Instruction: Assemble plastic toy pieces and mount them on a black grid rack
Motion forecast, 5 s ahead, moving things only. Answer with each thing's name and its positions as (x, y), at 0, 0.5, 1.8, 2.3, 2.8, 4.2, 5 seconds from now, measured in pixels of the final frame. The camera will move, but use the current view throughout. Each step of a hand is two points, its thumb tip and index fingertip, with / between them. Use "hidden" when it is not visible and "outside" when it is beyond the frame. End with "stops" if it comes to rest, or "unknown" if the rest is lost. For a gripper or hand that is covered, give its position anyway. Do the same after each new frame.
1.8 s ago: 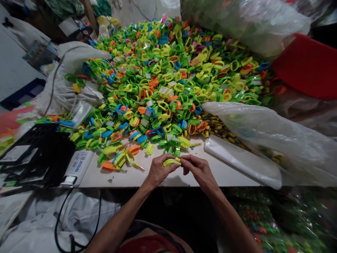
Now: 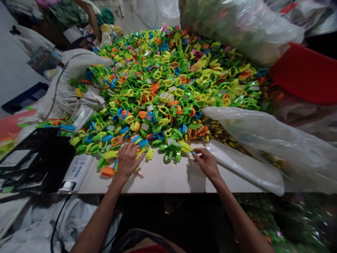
yellow toy watch: (134, 170) (121, 166) (121, 166) (121, 166) (121, 166) hidden hidden
yellow toy watch: (150, 154) (158, 154) (179, 169) (172, 176) (173, 182) (139, 160) hidden
small yellow toy peg: hidden hidden hidden (179, 168) (179, 175) hidden hidden
small yellow toy peg: hidden hidden hidden hidden hidden (209, 144) (179, 164)
left hand: (144, 154)/(142, 148) (161, 155)/(157, 157) (180, 165)/(179, 159) (174, 175)/(180, 158) (174, 182)/(184, 159) (145, 139)/(143, 141) (176, 170)/(173, 166)
right hand: (192, 153)/(190, 150) (189, 150)/(188, 151) (183, 160)/(183, 160) (181, 167)/(176, 166) (182, 174)/(176, 171) (208, 145)/(206, 144) (179, 161)/(182, 159)

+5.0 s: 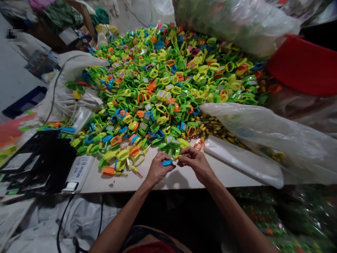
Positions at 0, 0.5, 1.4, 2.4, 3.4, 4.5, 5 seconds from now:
blue toy watch: (167, 163) (167, 170) (166, 180) (128, 147) stops
green toy watch: hidden hidden hidden (157, 143) (168, 169) (163, 167) hidden
small yellow toy peg: (177, 160) (174, 166) (174, 172) hidden hidden hidden hidden
small yellow toy peg: hidden hidden hidden hidden (174, 160) (171, 167) hidden
left hand: (175, 166)/(172, 163) (168, 164)/(169, 164) (175, 173)/(174, 178) (152, 145)/(152, 144) (171, 166)/(172, 165) (166, 168)/(163, 171) (171, 160)/(169, 158)
right hand: (177, 157)/(180, 156) (176, 166)/(175, 166) (175, 170)/(175, 173) (202, 139)/(203, 140) (177, 158)/(177, 153) (175, 167)/(175, 163) (192, 145)/(192, 144)

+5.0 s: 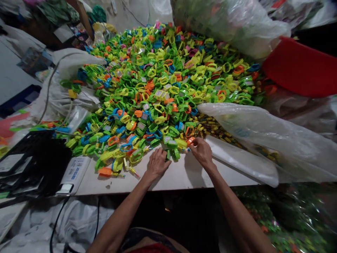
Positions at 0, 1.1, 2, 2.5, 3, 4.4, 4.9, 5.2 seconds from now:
green toy watch: hidden hidden (171, 163) (171, 165) (171, 168) (149, 162) stops
green toy watch: hidden (178, 158) (178, 158) (178, 158) (178, 158) (178, 158) (174, 159) (175, 166)
small yellow toy peg: hidden hidden (203, 145) (179, 162) hidden (155, 160) hidden hidden
small yellow toy peg: hidden hidden hidden hidden hidden hidden (189, 160) (182, 162)
left hand: (169, 160)/(167, 158) (159, 152)/(152, 163) (174, 162)/(169, 166) (178, 166)/(173, 165) (178, 168)/(177, 165) (156, 165)/(156, 159) (173, 161)/(176, 159) (174, 163)/(173, 163)
right hand: (190, 145)/(190, 145) (207, 129)/(211, 124) (206, 146)/(206, 142) (176, 165)/(178, 161) (179, 162)/(179, 163) (190, 159)/(191, 156) (189, 161)/(188, 159) (183, 161)/(179, 162)

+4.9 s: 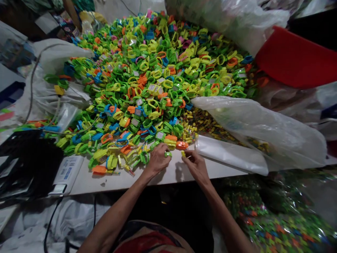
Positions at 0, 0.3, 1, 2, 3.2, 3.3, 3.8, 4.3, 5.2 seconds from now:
green toy watch: (167, 154) (167, 161) (166, 173) (157, 171) hidden hidden hidden hidden hidden
green toy watch: (155, 146) (155, 146) (155, 146) (155, 146) (155, 146) (155, 146) (153, 151) (159, 156) (158, 156)
small yellow toy peg: (183, 155) (176, 157) (173, 167) hidden hidden hidden hidden hidden hidden
left hand: (168, 156)/(170, 154) (168, 158)/(167, 158) (171, 170)/(172, 173) (175, 170)/(168, 176) (137, 141)/(135, 139) (138, 139)/(137, 138) (160, 150)/(155, 150) (168, 154)/(165, 154) (168, 155)/(164, 153)
right hand: (183, 155)/(182, 153) (177, 156)/(174, 157) (176, 167)/(172, 168) (170, 173)/(168, 174) (168, 159)/(167, 158) (176, 156)/(175, 155) (190, 130)/(193, 131) (195, 127)/(194, 125) (171, 152)/(170, 152)

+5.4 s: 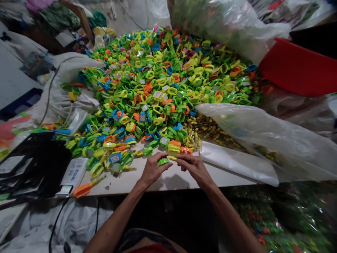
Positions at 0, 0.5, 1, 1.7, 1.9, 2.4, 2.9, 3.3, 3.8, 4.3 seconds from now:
green toy watch: (163, 162) (166, 170) hidden hidden hidden hidden hidden hidden hidden hidden
green toy watch: hidden hidden hidden (161, 142) (167, 151) (165, 166) (165, 165) (165, 169) (152, 162) (134, 165)
small yellow toy peg: (173, 158) (174, 167) hidden hidden hidden hidden hidden hidden hidden hidden
small yellow toy peg: hidden hidden hidden (185, 136) (171, 146) (168, 160) (173, 159) (171, 164) (160, 161) hidden
left hand: (172, 162)/(170, 156) (175, 173)/(173, 171) (155, 144)/(151, 140) (160, 143)/(157, 142) (172, 153)/(167, 150) (167, 159)/(166, 160) (173, 165)/(168, 163) (175, 169)/(173, 163) (159, 164)/(158, 161) (150, 141)/(150, 142)
right hand: (177, 161)/(172, 160) (179, 167)/(178, 172) (190, 146)/(187, 149) (186, 136)/(186, 137) (172, 148)/(172, 151) (172, 158)/(170, 160) (175, 157)/(173, 158) (173, 163)/(171, 165) (168, 161)/(166, 157) (198, 140)/(197, 141)

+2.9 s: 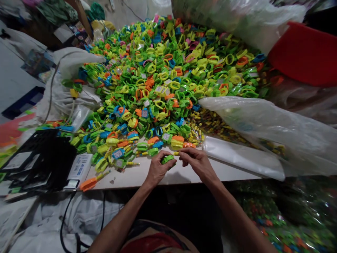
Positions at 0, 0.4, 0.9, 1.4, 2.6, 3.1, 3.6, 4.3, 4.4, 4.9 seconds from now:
green toy watch: (168, 160) (168, 164) (156, 157) (137, 160) stops
orange toy watch: (153, 141) (153, 141) (153, 141) (152, 135) (164, 159) (163, 170) (163, 172) (159, 165) (150, 153) (142, 149)
small yellow toy peg: (176, 154) (175, 158) (163, 156) hidden hidden hidden hidden hidden hidden hidden
small yellow toy peg: hidden hidden hidden (202, 133) (174, 149) (172, 162) (173, 165) (168, 166) (156, 152) hidden
left hand: (176, 160)/(172, 158) (178, 164)/(176, 158) (162, 159)/(161, 157) (153, 136)/(153, 138) (165, 155)/(168, 155) (168, 164)/(170, 167) (169, 169)/(172, 173) (163, 165)/(158, 171) (155, 153)/(153, 157) (168, 136)/(168, 131)
right hand: (178, 152)/(176, 153) (177, 158)/(175, 160) (172, 156)/(169, 152) (201, 135)/(200, 136) (175, 148)/(175, 151) (174, 164)/(173, 167) (176, 165)/(173, 168) (170, 166)/(166, 165) (177, 155)/(174, 149) (200, 132)/(199, 133)

